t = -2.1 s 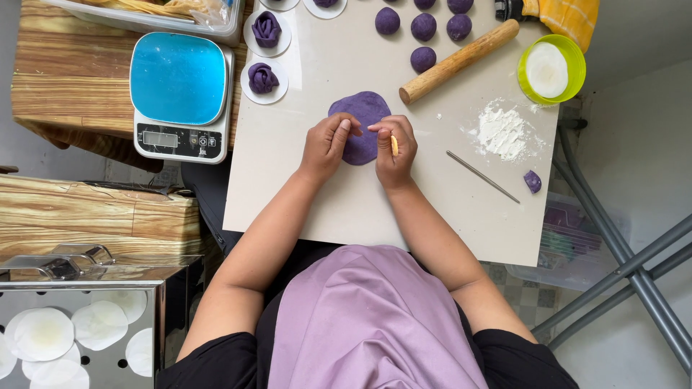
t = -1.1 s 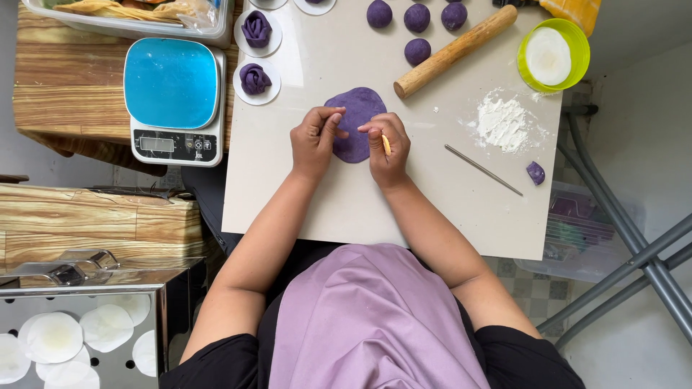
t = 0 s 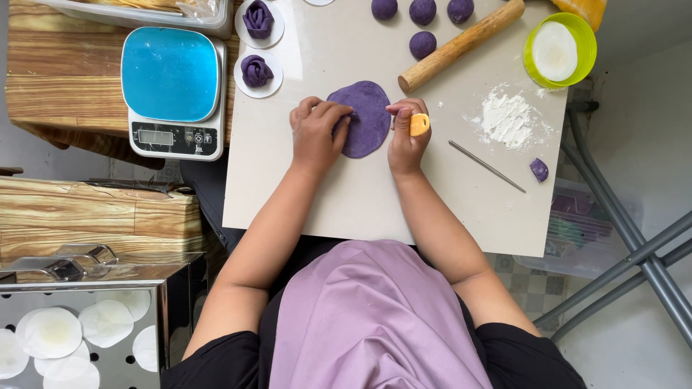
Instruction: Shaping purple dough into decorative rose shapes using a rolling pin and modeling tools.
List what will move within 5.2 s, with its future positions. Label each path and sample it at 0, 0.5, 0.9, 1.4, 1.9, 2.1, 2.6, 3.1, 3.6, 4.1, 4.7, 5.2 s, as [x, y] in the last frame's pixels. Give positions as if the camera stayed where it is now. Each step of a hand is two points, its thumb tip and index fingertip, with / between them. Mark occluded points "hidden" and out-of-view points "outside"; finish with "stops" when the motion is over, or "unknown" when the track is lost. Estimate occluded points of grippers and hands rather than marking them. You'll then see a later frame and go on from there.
yellow plastic dough scraper: [418, 124] [416, 125] [415, 117] [392, 120] [379, 116] [384, 118] [409, 151] [407, 101] [384, 103] [391, 99] [411, 96] [428, 103]
left hand: [347, 120]/[350, 112] [355, 119]/[361, 118] [347, 125]/[365, 112] [356, 125]/[361, 116] [358, 123]/[358, 118] [358, 125]/[360, 117] [355, 124]/[362, 114] [341, 115]/[347, 106] stops
right hand: [409, 107]/[388, 113] [406, 107]/[386, 113] [426, 103]/[401, 105] [382, 125]/[380, 112] [362, 114]/[367, 116] [365, 114]/[373, 119] [389, 144]/[395, 150] [391, 102]/[398, 104] [367, 105]/[375, 107] [371, 106]/[382, 106] [397, 94]/[405, 97] [424, 95]/[435, 68]

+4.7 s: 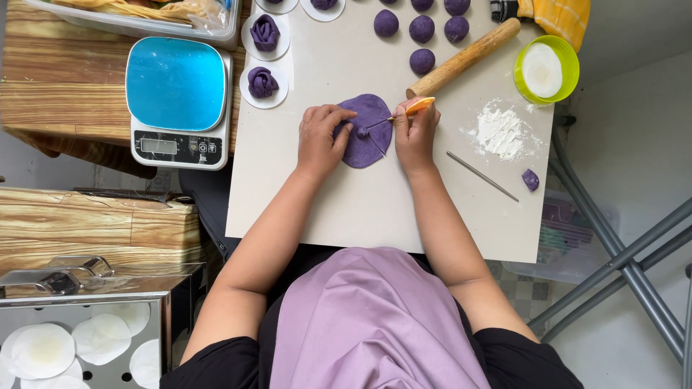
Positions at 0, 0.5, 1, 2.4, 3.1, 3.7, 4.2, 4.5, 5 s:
yellow plastic dough scraper: [414, 108] [431, 115] [385, 105] [377, 57] [331, 114] [342, 117] [345, 112] [350, 110] [350, 104]
left hand: [347, 125]/[354, 117] [345, 123]/[352, 113] [335, 108]/[341, 102] [337, 110]/[343, 104] [342, 114]/[343, 109] [353, 118]/[348, 113] [358, 116]/[352, 110] [362, 115]/[354, 117] [359, 110]/[349, 111]
right hand: [400, 106]/[408, 109] [428, 107]/[438, 82] [372, 107]/[375, 84] [369, 75]/[367, 56] [351, 116]/[348, 105] [415, 83]/[412, 73] [409, 83]/[405, 73] [404, 82]/[401, 74] [402, 82]/[399, 74]

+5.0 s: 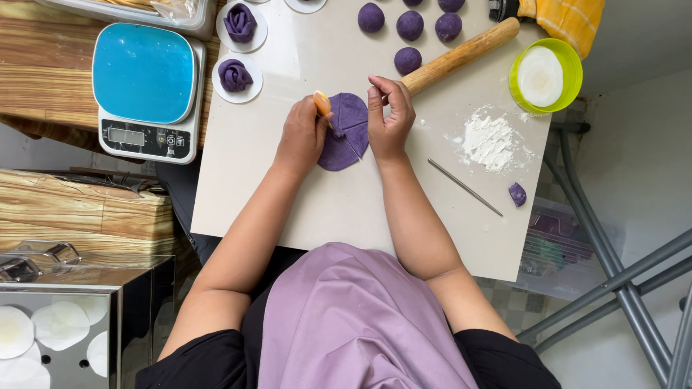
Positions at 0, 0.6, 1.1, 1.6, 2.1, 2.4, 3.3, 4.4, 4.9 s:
yellow plastic dough scraper: [322, 106] [271, 88] [314, 125] [322, 122] [295, 142] [266, 144] [302, 90] [305, 80] [305, 80]
left hand: [332, 113]/[322, 114] [286, 91]/[282, 100] [323, 130]/[318, 137] [328, 129]/[322, 132] [306, 143]/[298, 149] [282, 153]/[269, 161] [291, 110]/[287, 89] [323, 110]/[321, 105] [322, 108]/[322, 102]
right hand: [374, 87]/[370, 78] [374, 88]/[370, 81] [376, 87]/[370, 80] [371, 89]/[366, 81] [369, 87]/[364, 81] [368, 87]/[363, 81] [367, 88]/[362, 81] [339, 101]/[339, 86] [336, 106]/[334, 97]

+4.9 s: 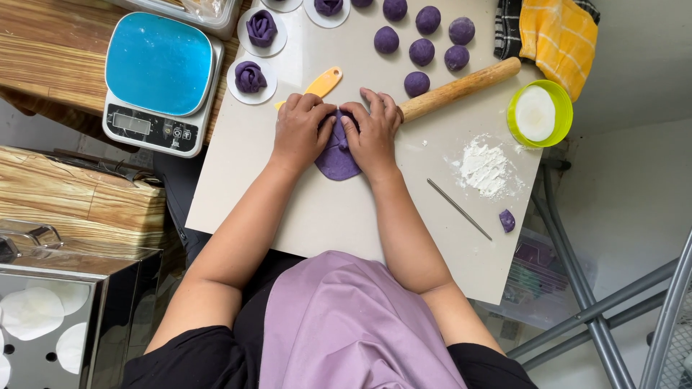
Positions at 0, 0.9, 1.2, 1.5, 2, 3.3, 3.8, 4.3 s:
left hand: [331, 118]/[331, 112] [333, 114]/[330, 116] [338, 116]/[333, 114] [335, 119]/[331, 120] [334, 125]/[333, 124] [323, 146]/[327, 142] [328, 149]/[332, 133] [334, 152]/[339, 135]
right hand: [345, 117]/[344, 109] [344, 116]/[343, 111] [344, 113]/[348, 119] [340, 115]/[343, 118] [341, 122]/[345, 124] [339, 129]/[339, 127] stops

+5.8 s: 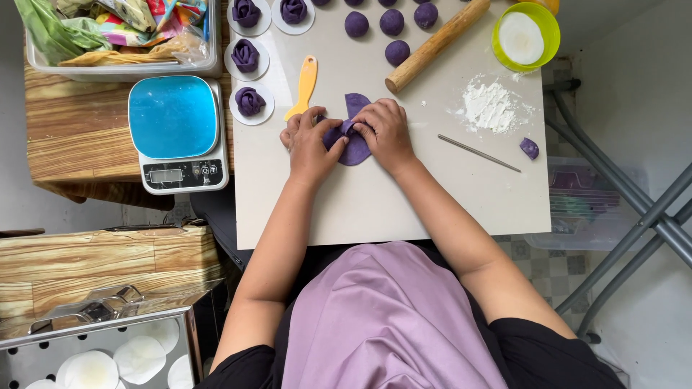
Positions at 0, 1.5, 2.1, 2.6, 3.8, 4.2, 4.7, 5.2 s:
left hand: [343, 141]/[340, 127] [346, 138]/[340, 125] [341, 128]/[337, 126] [343, 138]/[342, 136] [328, 126]/[332, 125] stops
right hand: [351, 123]/[356, 124] [365, 126]/[359, 119] [350, 121]/[357, 123] [348, 117]/[359, 120] [382, 128]/[389, 110] [378, 123]/[382, 123] [375, 122]/[383, 118] [373, 123]/[380, 125]

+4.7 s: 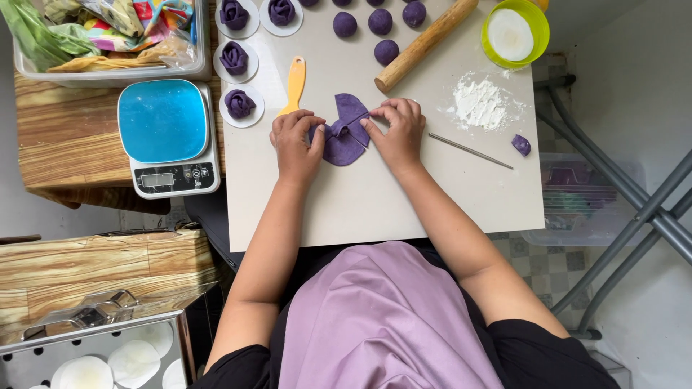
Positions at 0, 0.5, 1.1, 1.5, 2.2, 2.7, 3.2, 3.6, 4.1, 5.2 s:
yellow plastic dough scraper: [294, 88] [294, 88] [294, 88] [307, 82] [313, 82] [309, 92] stops
left hand: [318, 126]/[323, 124] [320, 126]/[325, 123] [316, 121]/[319, 120] [309, 99]/[308, 105] [315, 92]/[315, 97] [349, 124]/[354, 113] [349, 117]/[350, 116] [351, 121]/[350, 123] [354, 128]/[352, 120] [348, 114]/[350, 112]
right hand: [365, 122]/[372, 118] [363, 123]/[370, 124] [364, 126]/[369, 125] [362, 127]/[371, 125] [357, 121]/[363, 122] [355, 122]/[360, 121] [350, 124]/[359, 127] [350, 124]/[356, 127] [351, 127]/[367, 139] [346, 126]/[354, 123]

